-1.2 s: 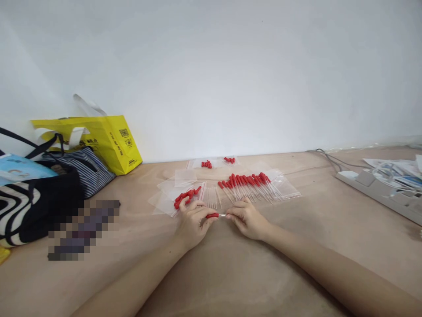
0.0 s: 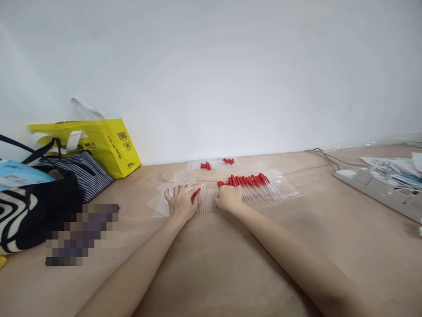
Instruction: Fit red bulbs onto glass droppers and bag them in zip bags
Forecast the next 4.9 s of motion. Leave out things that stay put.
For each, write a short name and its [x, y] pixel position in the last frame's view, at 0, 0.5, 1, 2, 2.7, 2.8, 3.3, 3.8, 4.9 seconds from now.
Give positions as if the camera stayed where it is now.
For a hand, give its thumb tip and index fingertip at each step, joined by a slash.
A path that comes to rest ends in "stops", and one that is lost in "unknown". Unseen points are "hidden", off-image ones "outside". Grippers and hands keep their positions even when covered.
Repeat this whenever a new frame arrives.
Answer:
red rubber bulb: [197, 191] [198, 186] [214, 223] [214, 215] [217, 221] stops
clear glass dropper tube: hidden hidden [231, 213] [225, 214] [225, 220] stops
left hand: [196, 195]/[196, 192] [196, 191]/[198, 188] [210, 225]/[217, 220] [212, 216]/[219, 213] [217, 220]/[221, 222] [217, 220]/[221, 223] [218, 220]/[222, 223] [218, 220]/[222, 216] [219, 219]/[224, 223]
right hand: [217, 197]/[220, 197] [217, 194]/[221, 197] [243, 212]/[238, 214] [235, 218]/[228, 217] [237, 219]/[226, 219] [237, 219]/[226, 220] [234, 221]/[227, 222] [228, 222]/[223, 221] [228, 219]/[224, 223]

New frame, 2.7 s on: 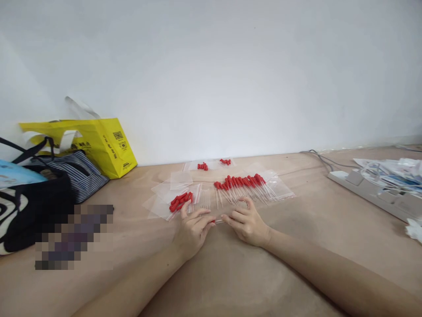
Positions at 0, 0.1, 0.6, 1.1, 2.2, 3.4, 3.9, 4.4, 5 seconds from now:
left hand: [212, 220]/[217, 223] [212, 220]/[217, 223] [214, 221]/[218, 224] [214, 220]/[218, 216] [215, 220]/[220, 224] [182, 205]/[183, 197] [191, 199]/[187, 201] [191, 198]/[188, 201] [210, 226]/[211, 222]
right hand: [232, 220]/[222, 220] [233, 220]/[222, 220] [230, 221]/[223, 223] [224, 223]/[219, 222] [224, 220]/[220, 224] [222, 189]/[224, 187] [210, 195]/[215, 195] [209, 193]/[212, 194] [238, 217]/[230, 216]

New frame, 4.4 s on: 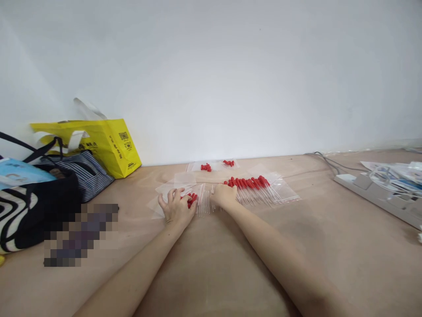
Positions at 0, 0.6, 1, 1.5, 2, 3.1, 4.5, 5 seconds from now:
clear glass dropper tube: hidden [234, 215] [228, 217] [224, 219] [225, 224] [225, 224] hidden hidden
left hand: [195, 199]/[192, 202] [214, 227]/[215, 224] [213, 218]/[217, 220] [215, 218]/[217, 220] [218, 223]/[219, 228] [219, 224]/[221, 227] [197, 204]/[196, 201] [184, 199]/[185, 196]
right hand: [213, 194]/[216, 195] [242, 218]/[234, 217] [236, 218]/[231, 220] [231, 223]/[225, 222] [234, 224]/[227, 227] [227, 222]/[229, 227] [228, 191]/[229, 193] [219, 198]/[222, 200]

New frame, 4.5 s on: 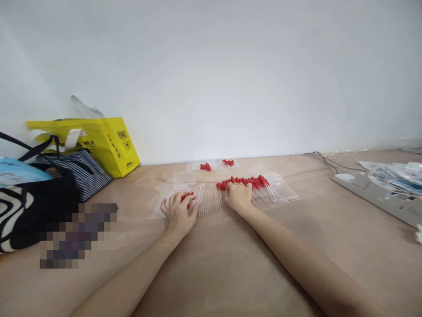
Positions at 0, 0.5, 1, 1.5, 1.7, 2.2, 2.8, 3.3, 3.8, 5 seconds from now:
red rubber bulb: hidden hidden hidden [210, 221] [212, 227] [215, 221] [216, 217] [215, 215] [217, 221] [214, 200]
clear glass dropper tube: hidden hidden hidden [229, 217] [229, 220] [226, 221] [224, 216] [224, 216] [224, 221] [224, 207]
left hand: [196, 203]/[195, 200] [184, 199]/[185, 196] [193, 195]/[191, 195] [210, 218]/[212, 219] [213, 228]/[215, 225] [213, 221]/[217, 220] [213, 218]/[217, 217] [212, 217]/[217, 216] [216, 221]/[219, 224] [201, 207]/[197, 193]
right hand: [228, 191]/[228, 192] [219, 198]/[222, 199] [218, 197]/[221, 199] [238, 218]/[239, 219] [238, 220]/[238, 221] [232, 220]/[232, 222] [232, 215]/[231, 218] [231, 217]/[225, 218] [235, 223]/[225, 221] [229, 211]/[228, 214]

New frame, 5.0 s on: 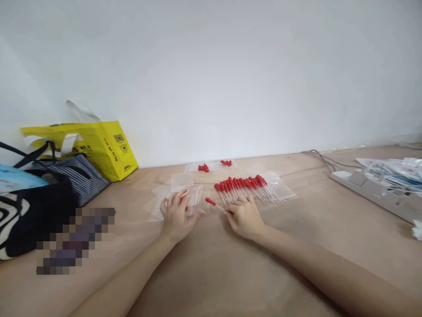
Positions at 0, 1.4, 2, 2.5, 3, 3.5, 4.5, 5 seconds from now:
red rubber bulb: [210, 202] [208, 189] stops
clear glass dropper tube: [221, 209] hidden [214, 200] [214, 200] [214, 200] [214, 200] [214, 200] hidden
red rubber bulb: hidden [205, 221] [209, 229] [208, 218] [210, 221] [211, 225] [213, 190] [212, 190]
clear glass dropper tube: hidden hidden [225, 222] [223, 215] [219, 222] [219, 225] [220, 200] hidden
left hand: [198, 209]/[194, 195] [202, 220]/[210, 220] [212, 231]/[216, 227] [207, 220]/[210, 220] [211, 222]/[212, 225] [213, 225]/[213, 230] [192, 209]/[185, 195] [178, 202]/[178, 199]
right hand: [226, 212]/[226, 215] [213, 199]/[215, 201] [231, 226]/[231, 223] [229, 216]/[230, 218] [225, 220]/[222, 223] [225, 223]/[223, 227] [222, 203]/[220, 199] [212, 198]/[214, 199]

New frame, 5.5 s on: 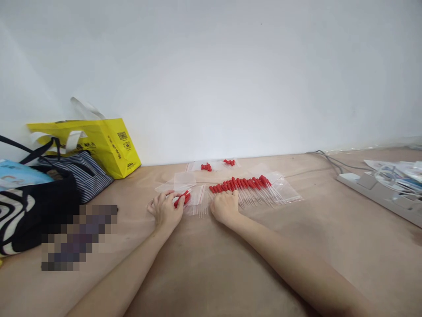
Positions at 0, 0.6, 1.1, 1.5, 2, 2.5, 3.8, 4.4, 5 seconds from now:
red rubber bulb: hidden [212, 226] [216, 223] [213, 216] [214, 217] [216, 222] [209, 224] [210, 189] hidden
clear glass dropper tube: hidden [235, 222] [228, 223] [229, 215] [225, 217] [224, 222] [221, 222] hidden hidden
left hand: [182, 197]/[181, 197] [210, 228]/[215, 221] [214, 224]/[219, 221] [212, 219]/[217, 219] [215, 218]/[218, 219] [217, 222]/[218, 227] [216, 223]/[217, 224] [181, 198]/[181, 197] [184, 198]/[184, 198]
right hand: [215, 203]/[218, 203] [245, 222]/[248, 224] [233, 224]/[232, 225] [236, 215]/[234, 218] [231, 220]/[226, 219] [232, 222]/[230, 226] [225, 223]/[224, 227] [216, 198]/[214, 199] [208, 197]/[211, 198]

